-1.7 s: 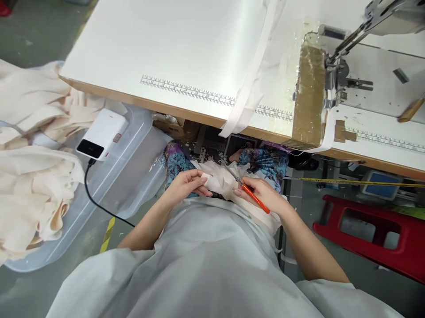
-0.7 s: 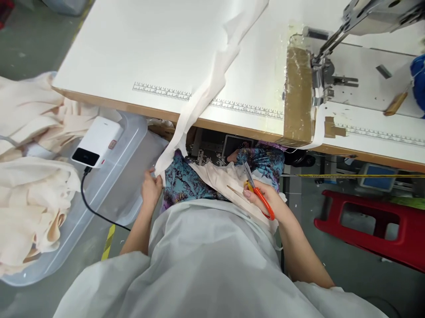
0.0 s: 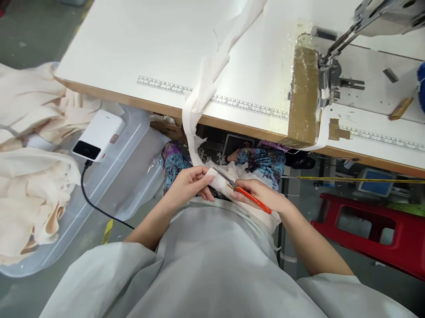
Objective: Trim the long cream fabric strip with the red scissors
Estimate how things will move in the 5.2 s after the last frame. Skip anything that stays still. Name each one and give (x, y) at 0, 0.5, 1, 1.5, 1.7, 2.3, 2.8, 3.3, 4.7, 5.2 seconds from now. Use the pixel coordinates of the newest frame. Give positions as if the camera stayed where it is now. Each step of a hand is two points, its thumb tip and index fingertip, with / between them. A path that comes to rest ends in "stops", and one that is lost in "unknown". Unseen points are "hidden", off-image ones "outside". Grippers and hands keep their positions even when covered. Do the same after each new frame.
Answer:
red-handled scissors: (242, 190) (239, 191) (238, 191) (235, 190) (234, 190) (233, 179) (235, 179) (257, 186) hidden (251, 196)
long cream fabric strip: (203, 93) (201, 94) (201, 94) (202, 93) (202, 93) (203, 94) (203, 87) (207, 81) (207, 140) (232, 117)
left hand: (219, 175)/(215, 182) (215, 171)/(211, 178) (216, 170)/(212, 178) (216, 173)/(210, 182) (217, 174)/(211, 183) (219, 174)/(216, 175) (209, 141)/(208, 144) (219, 62)/(219, 61) (204, 154)/(199, 158) (214, 178)/(210, 181)
right hand: (228, 197)/(246, 197) (224, 197)/(244, 198) (224, 194)/(244, 198) (221, 192)/(238, 195) (221, 193)/(238, 196) (216, 187)/(225, 184) (226, 181)/(232, 184) (246, 183)/(249, 187) unknown

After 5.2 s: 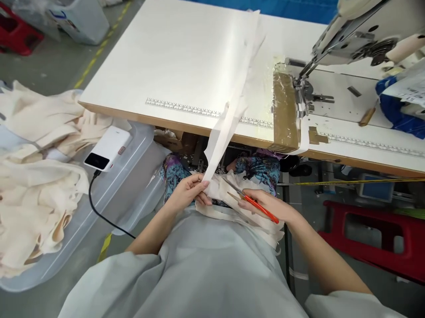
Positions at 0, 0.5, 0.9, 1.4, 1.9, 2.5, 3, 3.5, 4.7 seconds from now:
red-handled scissors: (247, 198) (236, 192) (236, 193) (233, 191) (234, 190) (245, 191) (247, 192) (245, 190) (236, 193)
long cream fabric strip: (224, 128) (225, 127) (226, 126) (225, 125) (226, 121) (235, 106) (206, 110) (203, 108) (203, 112)
left hand: (212, 181)/(208, 186) (211, 179)/(208, 187) (210, 179)/(207, 187) (209, 180)/(206, 188) (207, 177)/(204, 186) (201, 161)/(202, 155) (176, 170)/(176, 169) (214, 182)/(206, 191) (211, 176)/(207, 185)
right hand: (237, 207)/(253, 208) (224, 200)/(242, 197) (223, 197)/(243, 196) (221, 195)/(240, 196) (222, 191)/(240, 191) (232, 193)/(250, 194) (234, 194)/(250, 197) (232, 196)/(249, 197) (223, 198)/(243, 197)

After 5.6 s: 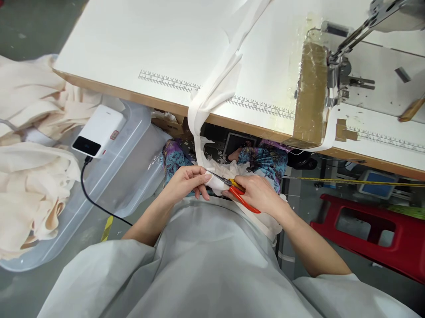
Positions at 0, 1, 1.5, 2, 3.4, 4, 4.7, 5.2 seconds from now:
red-handled scissors: (234, 187) (249, 184) (377, 223) hidden (237, 190) (233, 185) (244, 185) (231, 188)
long cream fabric strip: (211, 93) (213, 83) (219, 95) (235, 110) (236, 112) (236, 110) (246, 83) (246, 83)
left hand: (215, 175)/(208, 183) (198, 79)/(196, 81) unknown
right hand: (221, 191)/(242, 194) (235, 182)/(240, 184) (341, 212)/(327, 211) unknown

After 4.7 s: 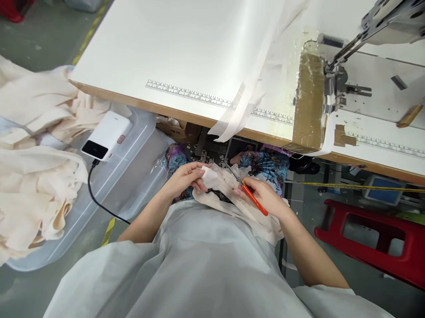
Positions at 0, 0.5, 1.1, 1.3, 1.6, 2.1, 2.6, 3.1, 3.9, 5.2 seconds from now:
red-handled scissors: (245, 188) (232, 191) (229, 196) (230, 196) (231, 196) (232, 195) (251, 196) (249, 192) (237, 192) (237, 193)
long cream fabric strip: (247, 95) (247, 95) (247, 95) (247, 95) (247, 95) (247, 95) (232, 98) (204, 105) (204, 96) (209, 100)
left hand: (209, 171)/(210, 170) (212, 177)/(210, 179) (204, 183)/(203, 183) (204, 182)/(202, 183) (205, 180)/(205, 182) (206, 172)/(208, 168) (198, 151)/(200, 156) (205, 183)/(208, 182) (212, 178)/(211, 185) (214, 179)/(206, 187)
right hand: (233, 191)/(251, 193) (222, 195)/(232, 202) (220, 198)/(227, 204) (220, 199)/(227, 204) (221, 199)/(229, 205) (222, 199)/(231, 204) (240, 194)/(242, 202) (237, 195)/(242, 200) (226, 200)/(244, 197) (224, 196)/(244, 195)

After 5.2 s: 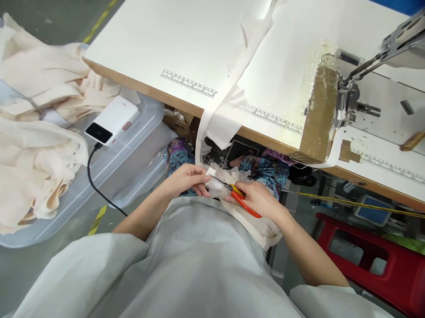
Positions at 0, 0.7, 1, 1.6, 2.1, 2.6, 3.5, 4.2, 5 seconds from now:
red-handled scissors: (238, 194) (237, 192) (233, 178) (247, 182) (331, 203) (356, 291) (239, 201) (235, 200) (230, 195)
long cream fabric strip: (226, 97) (225, 99) (226, 98) (234, 97) (226, 101) (231, 132) (240, 126) (242, 124) (245, 120)
left hand: (218, 177)/(208, 184) (219, 178)/(210, 184) (221, 179)/(221, 174) (225, 145)/(221, 145) (231, 83)/(227, 81) (216, 171)/(208, 172) (216, 182)/(209, 187) stops
right hand: (224, 195)/(244, 197) (223, 192)/(238, 195) (219, 186)/(222, 180) (231, 182)/(237, 184) (297, 194)/(293, 192) (331, 277)/(337, 280) (224, 205)/(241, 206) (223, 200)/(241, 205) (219, 197)/(236, 202)

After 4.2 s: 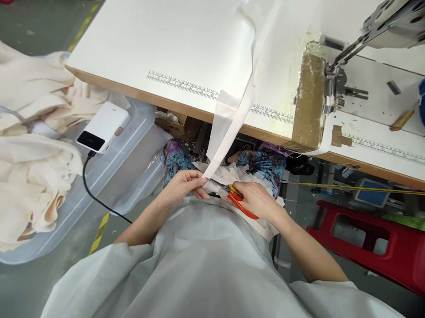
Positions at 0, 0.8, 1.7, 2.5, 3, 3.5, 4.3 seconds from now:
red-handled scissors: (234, 195) (228, 191) (237, 190) (254, 191) (249, 191) (239, 190) (238, 192)
long cream fabric strip: (232, 119) (235, 115) (235, 115) (214, 100) (194, 87) (191, 91) (190, 92)
left hand: (213, 179)/(206, 185) (213, 179)/(205, 186) (208, 172)/(206, 176) unknown
right hand: (222, 197)/(240, 200) (218, 194)/(235, 197) (225, 193)/(241, 194) (239, 193)/(245, 197) (235, 194)/(250, 197) (227, 195)/(245, 197) (225, 193)/(245, 197)

